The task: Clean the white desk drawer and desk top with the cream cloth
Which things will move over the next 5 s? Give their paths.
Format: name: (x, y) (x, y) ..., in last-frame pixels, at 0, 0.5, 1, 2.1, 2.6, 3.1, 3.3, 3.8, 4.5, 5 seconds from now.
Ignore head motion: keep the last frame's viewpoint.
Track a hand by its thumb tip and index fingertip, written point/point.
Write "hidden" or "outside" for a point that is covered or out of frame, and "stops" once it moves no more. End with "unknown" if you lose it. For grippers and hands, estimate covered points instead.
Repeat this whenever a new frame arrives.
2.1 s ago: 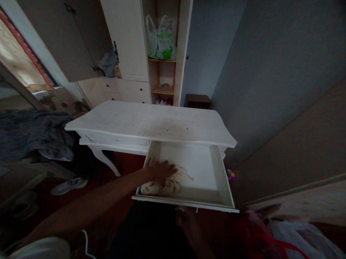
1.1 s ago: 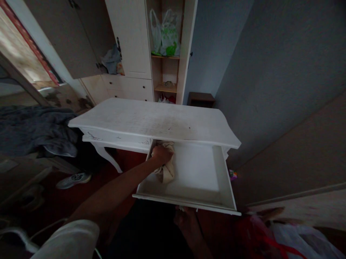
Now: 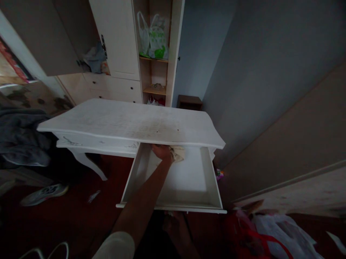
cream cloth: (180, 164) (197, 164) (200, 173) (189, 188) (171, 182) (154, 176) (156, 162) (154, 162) (153, 182) (157, 164)
white desk drawer: (172, 178) (168, 179) (167, 179) (165, 177) (166, 179) (174, 178) (176, 178) stops

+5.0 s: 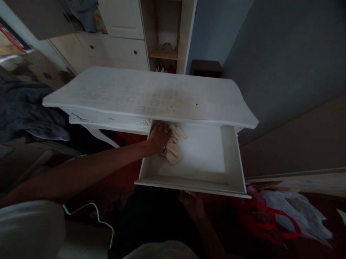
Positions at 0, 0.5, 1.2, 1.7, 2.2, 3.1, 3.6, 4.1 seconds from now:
cream cloth: (171, 142) (185, 151) (211, 165) (213, 165) (211, 161) (180, 141) (165, 154) (188, 160)
white desk drawer: (193, 158) (187, 155) (183, 154) (184, 154) (184, 156) stops
left hand: (162, 148)/(171, 132) (183, 159)/(187, 140) (227, 181)/(222, 161) (229, 180)/(226, 157) (229, 180)/(226, 159) (191, 137)/(188, 129) (179, 154)/(175, 139) (199, 173)/(204, 160)

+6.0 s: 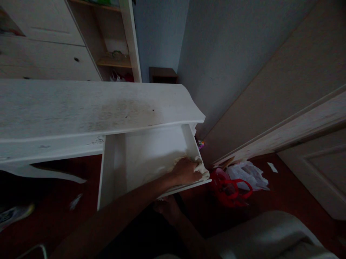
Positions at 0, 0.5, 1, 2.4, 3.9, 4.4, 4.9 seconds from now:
cream cloth: (189, 170) (161, 175) (126, 181) (126, 178) (154, 183) (122, 191) (136, 176)
white desk drawer: (150, 164) (156, 162) (159, 162) (161, 162) (153, 163) stops
right hand: (162, 194)/(157, 194) (162, 196)/(160, 192) (164, 196)/(163, 196) (163, 196)/(162, 197) (161, 191)/(157, 187) (163, 196)/(161, 197) (163, 195)/(161, 196)

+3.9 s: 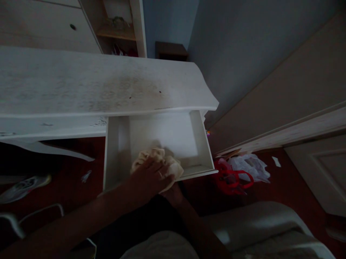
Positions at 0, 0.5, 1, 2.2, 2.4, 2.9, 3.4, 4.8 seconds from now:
cream cloth: (158, 169) (126, 175) (140, 160) (175, 145) (170, 115) (118, 84) (117, 84) (115, 85)
white desk drawer: (157, 150) (158, 149) (158, 149) (156, 150) (158, 152) (157, 155) (157, 152) (153, 119)
left hand: (164, 185)/(173, 178) (113, 190)/(134, 188) (138, 169)/(150, 158) (185, 144)/(185, 134) (168, 114)/(165, 96) (118, 91)/(115, 73) stops
right hand: (165, 177)/(161, 172) (167, 182)/(165, 182) (167, 181)/(165, 181) (165, 181)/(161, 181) (165, 182)/(161, 183) (167, 180)/(158, 185) (170, 178)/(157, 187) (160, 118)/(156, 122)

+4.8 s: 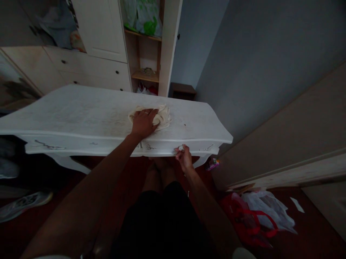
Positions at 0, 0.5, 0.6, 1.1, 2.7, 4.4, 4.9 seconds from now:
cream cloth: (155, 118) (155, 117) (155, 117) (152, 120) (192, 161) (201, 168) (170, 110)
left hand: (157, 123)/(157, 111) (160, 123)/(157, 110) (161, 124)/(156, 108) (157, 125)/(154, 116) (200, 157)/(200, 155) (207, 165)/(206, 162) (184, 115)/(180, 111)
right hand: (183, 145)/(179, 149) (183, 143)/(176, 150) (184, 144)/(180, 152) (214, 120)/(213, 126) (215, 125)/(212, 128) stops

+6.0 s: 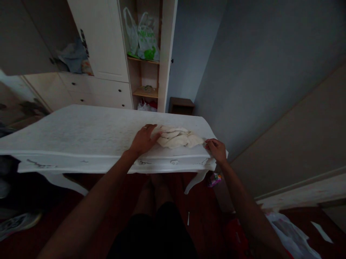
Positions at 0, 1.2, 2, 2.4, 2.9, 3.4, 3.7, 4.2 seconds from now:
left hand: (160, 134)/(157, 127) (129, 129)/(125, 139) (129, 130)/(123, 139) (128, 130)/(124, 139) (127, 129)/(124, 139) (130, 138)/(124, 149) (157, 169)/(151, 179) (173, 161)/(177, 167)
right hand: (208, 141)/(205, 143) (216, 135)/(215, 147) (214, 135)/(214, 145) (213, 137)/(212, 143) stops

